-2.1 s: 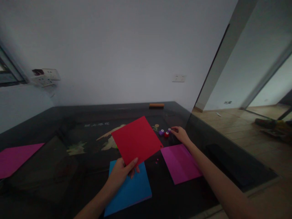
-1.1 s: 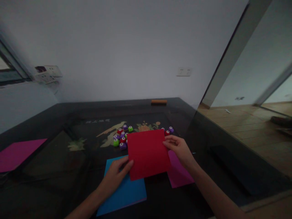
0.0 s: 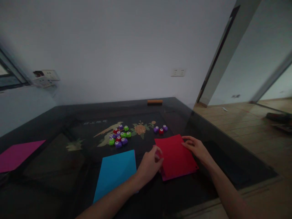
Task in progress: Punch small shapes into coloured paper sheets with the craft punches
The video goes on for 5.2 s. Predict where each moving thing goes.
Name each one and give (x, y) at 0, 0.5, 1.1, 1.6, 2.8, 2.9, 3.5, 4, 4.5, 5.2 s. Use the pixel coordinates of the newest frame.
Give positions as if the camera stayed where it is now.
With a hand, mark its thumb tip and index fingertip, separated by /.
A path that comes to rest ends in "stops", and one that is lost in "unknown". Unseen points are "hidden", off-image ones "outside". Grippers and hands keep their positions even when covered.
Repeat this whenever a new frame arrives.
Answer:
left hand: (163, 157)/(163, 154) (162, 162)/(162, 158) (168, 180)/(167, 171) (165, 177)/(167, 162) (164, 176)/(167, 164) (164, 176)/(167, 165) (165, 177)/(168, 165) (129, 151)/(134, 148) (118, 157)/(121, 149) (120, 162)/(123, 151)
right hand: (181, 140)/(181, 136) (180, 145)/(180, 144) (180, 145)/(179, 144) (180, 145)/(179, 143) (182, 142)/(181, 139) (182, 142)/(181, 139) (182, 142)/(180, 140) (182, 139)/(180, 139) (134, 155)/(134, 147) (133, 159)/(132, 149)

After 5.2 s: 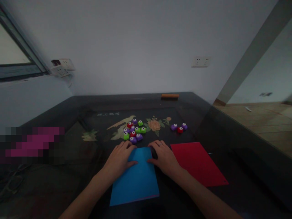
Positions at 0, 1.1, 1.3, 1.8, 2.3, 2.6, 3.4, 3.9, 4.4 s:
bright blue paper sheet: (135, 175) (136, 165) (141, 151) (150, 133) (155, 132) (157, 130) (162, 123) (166, 121) (171, 117)
green craft punch: (126, 136) (126, 136) (126, 136) (126, 136) (126, 136) (125, 133) (124, 132) (134, 135) (155, 144)
left hand: (135, 161)/(137, 148) (133, 143)/(134, 140) (130, 137)/(126, 126) (136, 142)/(134, 149) (121, 134)/(121, 134) (128, 135)/(125, 135) (128, 135)/(125, 128) (135, 135)/(135, 130) (157, 144)/(156, 139)
right hand: (149, 160)/(148, 148) (147, 159)/(148, 162) (152, 148)/(151, 148) (161, 139)/(160, 138) (162, 139)/(163, 138) (165, 138)/(164, 135) (168, 135)/(168, 131) (170, 132)/(171, 129) (173, 132)/(175, 129)

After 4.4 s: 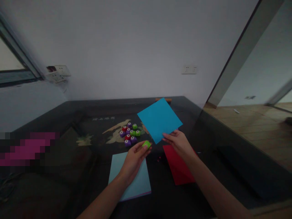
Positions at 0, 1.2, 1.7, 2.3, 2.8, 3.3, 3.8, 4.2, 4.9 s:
bright blue paper sheet: (160, 120) (159, 122) (157, 127) (155, 137) stops
green craft punch: (147, 145) (152, 146) stops
left hand: (149, 145)/(148, 141) (153, 150)/(153, 147) (154, 150)/(152, 148) (154, 150)/(155, 149) (154, 149)/(155, 149) (154, 151)/(154, 148) (154, 150)/(154, 148) (154, 150)/(154, 147) (153, 149)/(152, 147)
right hand: (163, 134)/(165, 131) (162, 138)/(163, 134) (161, 139)/(162, 136) (157, 142)/(159, 145) (157, 142)/(157, 146) stops

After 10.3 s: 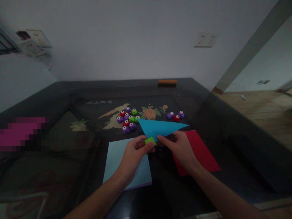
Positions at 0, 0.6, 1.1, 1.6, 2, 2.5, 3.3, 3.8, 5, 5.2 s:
bright blue paper sheet: (159, 128) (159, 127) (158, 126) (159, 127) (160, 127) (161, 125) (196, 112) (212, 127) (202, 127) (187, 132)
green craft punch: (151, 142) (151, 142) (150, 142) (150, 142) (151, 142) (152, 141) (149, 136) (162, 122) hidden hidden
left hand: (155, 141)/(155, 138) (156, 142)/(156, 136) (156, 143)/(157, 137) (155, 142)/(157, 137) (155, 142)/(156, 137) (158, 144)/(155, 136) (153, 141)/(150, 129) (166, 126)/(166, 120) (169, 110)/(170, 119) (171, 123)/(166, 122)
right hand: (156, 137)/(158, 139) (156, 137)/(158, 139) (156, 137)/(158, 139) (156, 137)/(158, 138) (157, 137)/(160, 138) (164, 131)/(163, 132) (198, 123)/(196, 120) (218, 131)/(211, 128) (214, 135)/(203, 131) (202, 138)/(194, 137)

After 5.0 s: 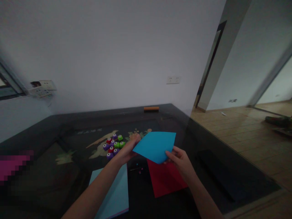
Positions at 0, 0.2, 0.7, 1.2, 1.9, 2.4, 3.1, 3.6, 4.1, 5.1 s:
bright blue paper sheet: (156, 146) (150, 151) (147, 150) (149, 151) (168, 170) (166, 171) (166, 171) (167, 173) (160, 173) (160, 173)
left hand: (141, 135)/(145, 142) (141, 145)/(141, 145) (134, 150)/(134, 154) (136, 153)/(133, 146) (153, 172)/(155, 170) (153, 174)/(155, 171) (153, 174)/(154, 171) (150, 168)/(151, 165) (95, 162)/(97, 161) (98, 181)/(102, 168)
right hand: (165, 151)/(163, 149) (161, 155)/(159, 155) (159, 156)/(160, 154) (163, 152)/(163, 150) (181, 165)/(179, 157) (180, 168)/(177, 160) (179, 168)/(177, 163) (180, 165)/(177, 163) (153, 154)/(151, 154) (118, 175)/(121, 163)

